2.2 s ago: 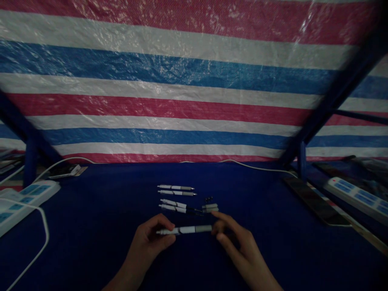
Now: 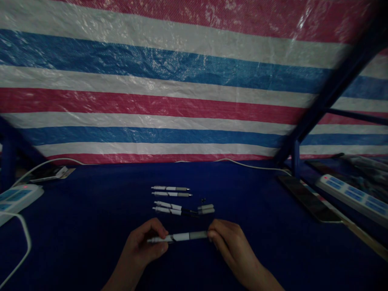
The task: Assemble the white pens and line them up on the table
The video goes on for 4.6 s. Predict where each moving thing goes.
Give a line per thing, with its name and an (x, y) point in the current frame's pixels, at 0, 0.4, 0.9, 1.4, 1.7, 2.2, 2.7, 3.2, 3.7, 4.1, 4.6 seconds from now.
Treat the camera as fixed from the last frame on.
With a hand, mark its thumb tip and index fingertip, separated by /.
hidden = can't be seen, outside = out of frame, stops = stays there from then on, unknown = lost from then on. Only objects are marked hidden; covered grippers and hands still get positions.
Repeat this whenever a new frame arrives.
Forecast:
white pen: (179, 237) (178, 237) (179, 235) (179, 237) (182, 237) (178, 197) (173, 184) stops
white pen: (174, 212) (174, 212) (174, 212) (174, 212) (174, 212) (174, 212) (174, 212) (175, 213) (176, 220) (173, 217) (175, 215)
left hand: (168, 242)/(163, 240) (167, 240)/(162, 238) (167, 240)/(161, 237) (168, 241)/(163, 239) (171, 240)/(167, 245) (163, 197)/(170, 194) (165, 185)/(168, 183) (154, 219)/(165, 209) (155, 217)/(163, 216) (153, 214)/(159, 212) (153, 215)/(158, 212)
right hand: (209, 230)/(212, 247) (208, 233)/(208, 244) (209, 234)/(207, 240) (210, 234)/(208, 243) (212, 230)/(212, 245) (211, 225)/(206, 222) (214, 226)/(207, 227) (218, 218)/(209, 209) (218, 217)/(209, 217) (218, 214)/(210, 214) (215, 220)/(209, 220)

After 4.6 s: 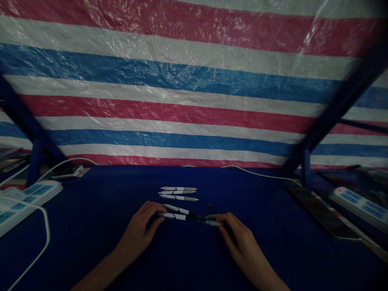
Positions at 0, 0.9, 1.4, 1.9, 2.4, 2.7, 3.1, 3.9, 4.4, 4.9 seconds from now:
white pen: (183, 217) (191, 235) (191, 241) (190, 242) (190, 241) (190, 242) (190, 242) (190, 238) (185, 231) (182, 225)
grey pen grip: (213, 223) (210, 234) (210, 239) (208, 242) (209, 241) (208, 242) (207, 242) (207, 239) hidden hidden
grey pen grip: (212, 217) (212, 217) (212, 217) (212, 217) (212, 217) (212, 217) (212, 217) (212, 217) (218, 223) (220, 225)
left hand: (161, 216)/(166, 214) (174, 243)/(174, 240) (174, 249)/(173, 245) (173, 249)/(172, 244) (173, 247)/(172, 244) (172, 248)/(172, 243) (173, 249)/(171, 244) (173, 242)/(170, 239) (169, 235)/(165, 233) (166, 229)/(161, 229)
right hand: (223, 226)/(216, 226) (217, 235)/(211, 234) (215, 239)/(211, 239) (214, 241)/(213, 249) (215, 246)/(210, 238) (214, 247)/(211, 242) (214, 241)/(213, 247) (214, 238)/(210, 240) (225, 225)/(219, 226) (226, 225)/(221, 228)

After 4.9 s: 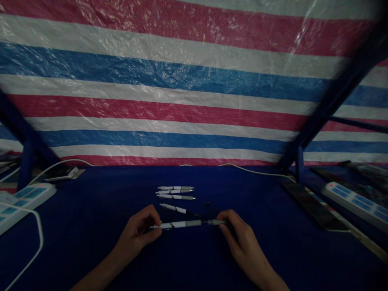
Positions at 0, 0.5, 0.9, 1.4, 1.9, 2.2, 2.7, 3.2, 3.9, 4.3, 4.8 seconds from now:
white pen: (178, 224) (180, 227) (176, 221) (175, 220) (176, 222) (177, 222) (180, 228) (182, 233) (184, 233) (184, 232) (176, 189)
grey pen grip: (216, 222) (213, 225) (218, 219) (214, 210) stops
small metal pen tip: hidden hidden hidden hidden (212, 207) (212, 221) (207, 228) (209, 231) (209, 231) (209, 231) hidden
left hand: (163, 228)/(158, 229) (164, 230)/(160, 230) (161, 226)/(156, 226) (159, 224)/(155, 225) (161, 225)/(156, 227) (161, 225)/(157, 227) (164, 230)/(159, 232) (168, 236)/(163, 237) (169, 237)/(164, 238) (164, 231)/(163, 244) (163, 190)/(169, 187)
right hand: (222, 222)/(217, 225) (219, 225)/(214, 228) (224, 218)/(220, 220) (216, 205)/(208, 201) (213, 207)/(211, 207) (212, 223)/(210, 223) (208, 228)/(205, 229) (209, 230)/(208, 237) (210, 228)/(214, 246) (207, 222)/(216, 246) (218, 208)/(212, 219)

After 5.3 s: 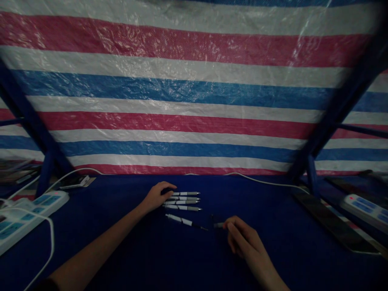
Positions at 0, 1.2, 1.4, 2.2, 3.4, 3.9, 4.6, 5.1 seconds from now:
white pen: (186, 221) (185, 225) (186, 226) (192, 228) (194, 239) stops
grey pen grip: (221, 225) (219, 226) (217, 229) (215, 228) (211, 238) stops
left hand: (172, 192)/(176, 189) (168, 223)/(172, 225) (169, 224)/(173, 227) (174, 231)/(178, 232) (178, 240)/(183, 239) stops
right hand: (228, 221)/(224, 231) (229, 228)/(227, 233) (227, 231)/(225, 236) (225, 231)/(220, 230) (218, 235)/(217, 248) (219, 238)/(215, 242) (218, 239)/(212, 235) (217, 241)/(215, 243)

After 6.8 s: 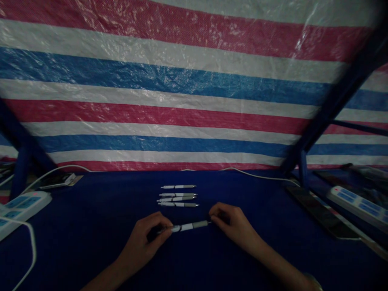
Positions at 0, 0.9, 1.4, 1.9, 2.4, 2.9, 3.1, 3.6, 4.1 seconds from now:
white pen: (184, 227) (188, 232) (188, 233) (190, 237) (188, 233) (188, 232) (186, 220) (179, 205) (178, 203)
small metal pen tip: (211, 216) (215, 227) (215, 230) (216, 230) (213, 225) (210, 221) (209, 219) hidden hidden
left hand: (171, 228)/(173, 231) (173, 233)/(176, 235) (174, 236)/(176, 236) (178, 243)/(176, 245) (175, 235)/(175, 238) (174, 233)/(177, 233) (169, 222)/(171, 224) (167, 211)/(170, 204) (178, 208)/(181, 184)
right hand: (214, 217)/(210, 218) (213, 227)/(212, 228) (215, 230)/(215, 231) (215, 228)/(215, 235) (214, 227)/(214, 237) (212, 228)/(220, 244) (210, 223)/(209, 229) (210, 223)/(206, 224) (217, 214)/(214, 216)

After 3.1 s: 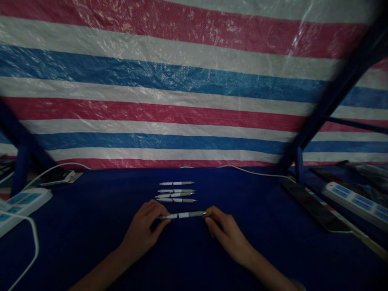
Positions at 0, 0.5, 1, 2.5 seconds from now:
white pen: (184, 215) (177, 201) stops
left hand: (167, 216)/(168, 218) (165, 207)/(169, 199) (176, 204)/(179, 180) (162, 177)/(161, 172)
right hand: (206, 217)/(206, 223) (207, 217)/(203, 219) (214, 209)/(211, 211) (190, 176)/(190, 172)

